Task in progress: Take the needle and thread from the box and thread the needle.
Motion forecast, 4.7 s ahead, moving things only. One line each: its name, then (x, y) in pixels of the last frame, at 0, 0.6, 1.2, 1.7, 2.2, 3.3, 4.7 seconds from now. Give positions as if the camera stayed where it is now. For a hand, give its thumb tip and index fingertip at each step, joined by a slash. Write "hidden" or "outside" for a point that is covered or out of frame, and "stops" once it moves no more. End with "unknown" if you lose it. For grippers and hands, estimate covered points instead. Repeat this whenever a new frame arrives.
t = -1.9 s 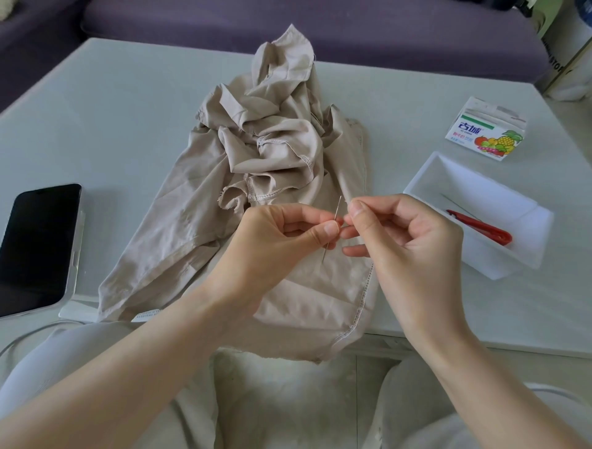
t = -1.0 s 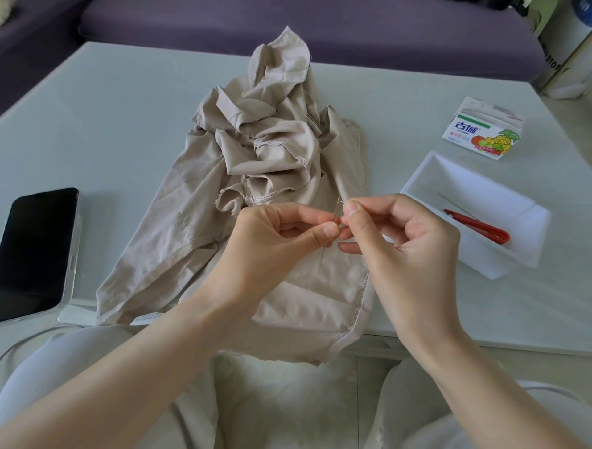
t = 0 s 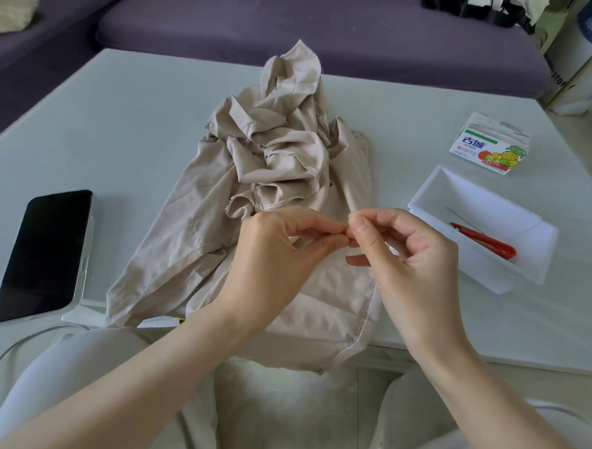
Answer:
sewing needle: (349, 236) (337, 244) (325, 251) (327, 250) hidden hidden (306, 240)
white thread: (350, 222) (338, 226) (344, 218) (334, 221) (322, 226) (321, 224) (338, 229)
left hand: (353, 238)/(358, 226) (338, 231)/(340, 234) (341, 222)/(342, 219) (320, 209)/(327, 219) (302, 208)/(307, 222) (318, 215)/(320, 225) (295, 244)/(329, 223)
right hand: (352, 218)/(349, 222) (342, 227)/(337, 228) (347, 220)/(342, 222) (342, 225)/(342, 230) (328, 229)/(327, 236) (323, 226)/(320, 229) (344, 231)/(341, 241)

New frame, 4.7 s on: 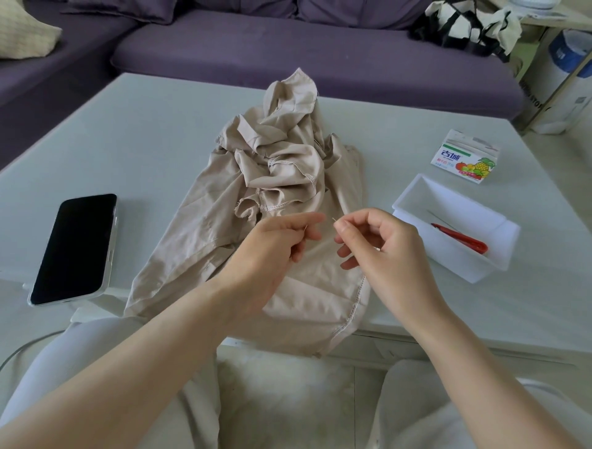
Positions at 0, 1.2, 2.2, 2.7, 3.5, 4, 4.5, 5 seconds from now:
sewing needle: (305, 232) (270, 215) (277, 214) (279, 216) (282, 214) stops
white thread: (331, 219) (287, 201) (299, 191) (289, 197) stops
left hand: (296, 236)/(324, 219) (270, 216)/(292, 209) (281, 206)/(286, 215) (283, 209)/(288, 216) (287, 213)/(288, 215) (289, 212)/(289, 215) stops
right hand: (337, 222)/(334, 229) (292, 200)/(287, 205) (302, 193)/(297, 200) (293, 197)/(291, 204) (295, 199)/(293, 207) (295, 201)/(293, 207) stops

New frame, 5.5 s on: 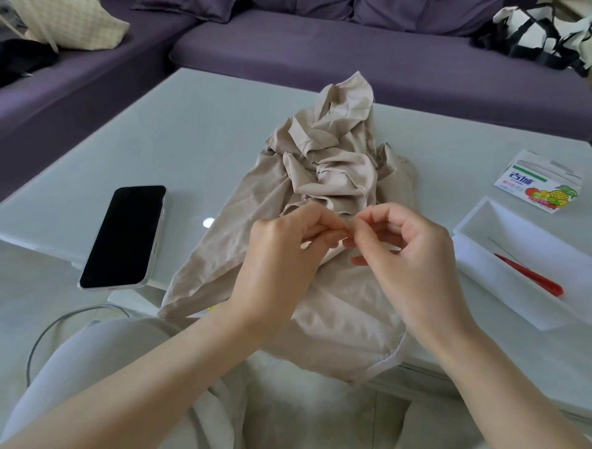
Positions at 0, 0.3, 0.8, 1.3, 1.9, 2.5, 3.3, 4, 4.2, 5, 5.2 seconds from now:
sewing needle: hidden hidden hidden (332, 227) (333, 225) (334, 232) (349, 234) stops
white thread: (350, 221) (348, 227) (364, 209) (347, 224) (340, 218) (363, 209) (359, 208) (360, 212) stops
left hand: (343, 232)/(351, 233) (341, 228)/(343, 230) (335, 228)/(334, 229) (343, 225)/(348, 213) (338, 222)/(345, 233) (347, 226)/(347, 226) (358, 233)/(360, 236) stops
right hand: (350, 221)/(345, 226) (354, 224)/(350, 229) (372, 204)/(366, 211) (349, 223)/(340, 226) (323, 242)/(334, 216) (373, 208)/(370, 213) (368, 208)/(366, 216) (369, 211)/(369, 217) stops

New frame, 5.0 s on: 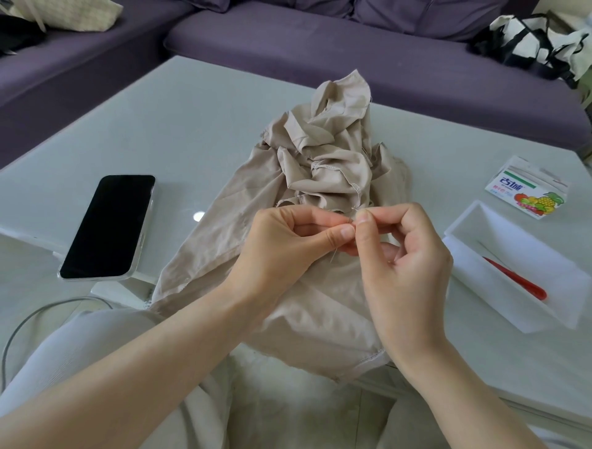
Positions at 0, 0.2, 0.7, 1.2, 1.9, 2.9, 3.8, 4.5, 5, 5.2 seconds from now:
sewing needle: (343, 234) (342, 234) (341, 232) (342, 235) (343, 233) (341, 229) (342, 233) (344, 229) (347, 222) (350, 220)
white thread: (354, 211) (354, 211) (357, 209) (356, 212) (356, 211) (355, 207) (352, 209) (358, 207) (368, 196) (369, 192)
left hand: (355, 232)/(355, 233) (356, 232)/(356, 232) (352, 228)/(355, 231) (353, 230)/(354, 233) (354, 231)/(353, 234) (344, 227)/(353, 223) (348, 233)/(355, 226) (345, 227)/(352, 223) (351, 224)/(355, 217) (358, 226)/(356, 217)
right hand: (363, 210)/(364, 217) (362, 210)/(364, 219) (367, 208)/(368, 215) (364, 210)/(364, 216) (367, 210)/(364, 218) (362, 208)/(361, 216) (356, 209)/(359, 217) (367, 207)/(368, 214) (375, 195)/(375, 203) (377, 196)/(376, 200)

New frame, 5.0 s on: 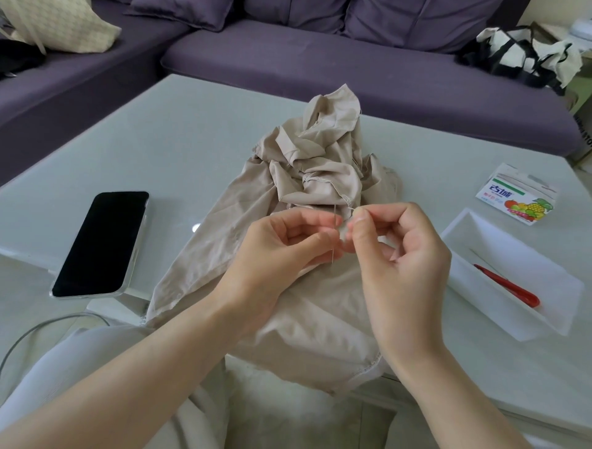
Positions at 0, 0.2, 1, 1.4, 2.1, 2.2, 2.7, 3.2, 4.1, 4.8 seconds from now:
sewing needle: (334, 235) (336, 234) (337, 234) (338, 236) (339, 238) (339, 237) (339, 240) (339, 242) (343, 236) (314, 271)
white thread: (352, 209) (353, 206) (346, 212) (343, 214) (344, 215) (343, 215) (343, 217) (342, 218) (346, 217) (327, 226)
left hand: (338, 237)/(341, 230) (343, 239)/(342, 230) (341, 235)/(344, 235) (344, 235)/(345, 236) (342, 237)/(349, 235) (342, 237)/(348, 235) (344, 239)/(349, 236) (344, 242)/(351, 239) (346, 228)/(349, 214) (317, 232)/(322, 237)
right hand: (359, 209)/(358, 216) (360, 209)/(359, 214) (353, 213)/(353, 221) (353, 214)/(353, 219) (351, 215)/(354, 220) (353, 215)/(353, 220) (351, 217)/(351, 222) (350, 218)/(348, 221) (350, 220)/(342, 223) (322, 231)/(319, 237)

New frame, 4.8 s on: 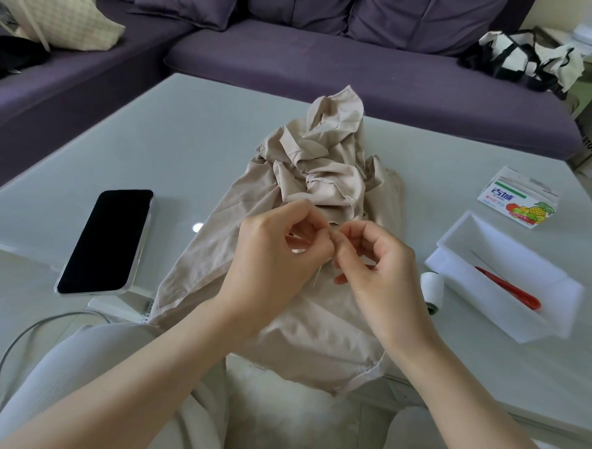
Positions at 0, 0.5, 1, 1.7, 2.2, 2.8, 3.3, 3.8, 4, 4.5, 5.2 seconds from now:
sewing needle: (319, 270) (322, 249) (339, 255) (346, 261) (350, 256) (487, 273) (484, 296) (498, 282) (496, 275) (507, 259) (524, 267)
white thread: (332, 227) (311, 228) (318, 236) (321, 244) (326, 238) (414, 259) (450, 296) (482, 286) (480, 278) (496, 266) (520, 272)
spool of white thread: (432, 292) (432, 292) (432, 292) (432, 292) (432, 292) (432, 292) (432, 292) (432, 292) (451, 284) hidden hidden
left hand: (322, 232)/(327, 237) (301, 209)/(304, 213) (288, 210)/(294, 218) (293, 222)/(301, 228) (291, 221)/(302, 225) (340, 251)/(347, 261) (422, 275)/(409, 279) (454, 300)/(456, 267) (442, 286)/(451, 270) (484, 263)/(492, 254) (524, 265)/(514, 262)
right hand: (327, 231)/(324, 237) (324, 243)/(326, 239) (352, 260)/(341, 254) (348, 271)/(354, 263) (359, 260)/(350, 262) (509, 289)/(483, 282) (512, 301)/(486, 299) (516, 298)/(501, 306) (512, 289)/(496, 298) (529, 271)/(508, 265) (539, 279)/(514, 271)

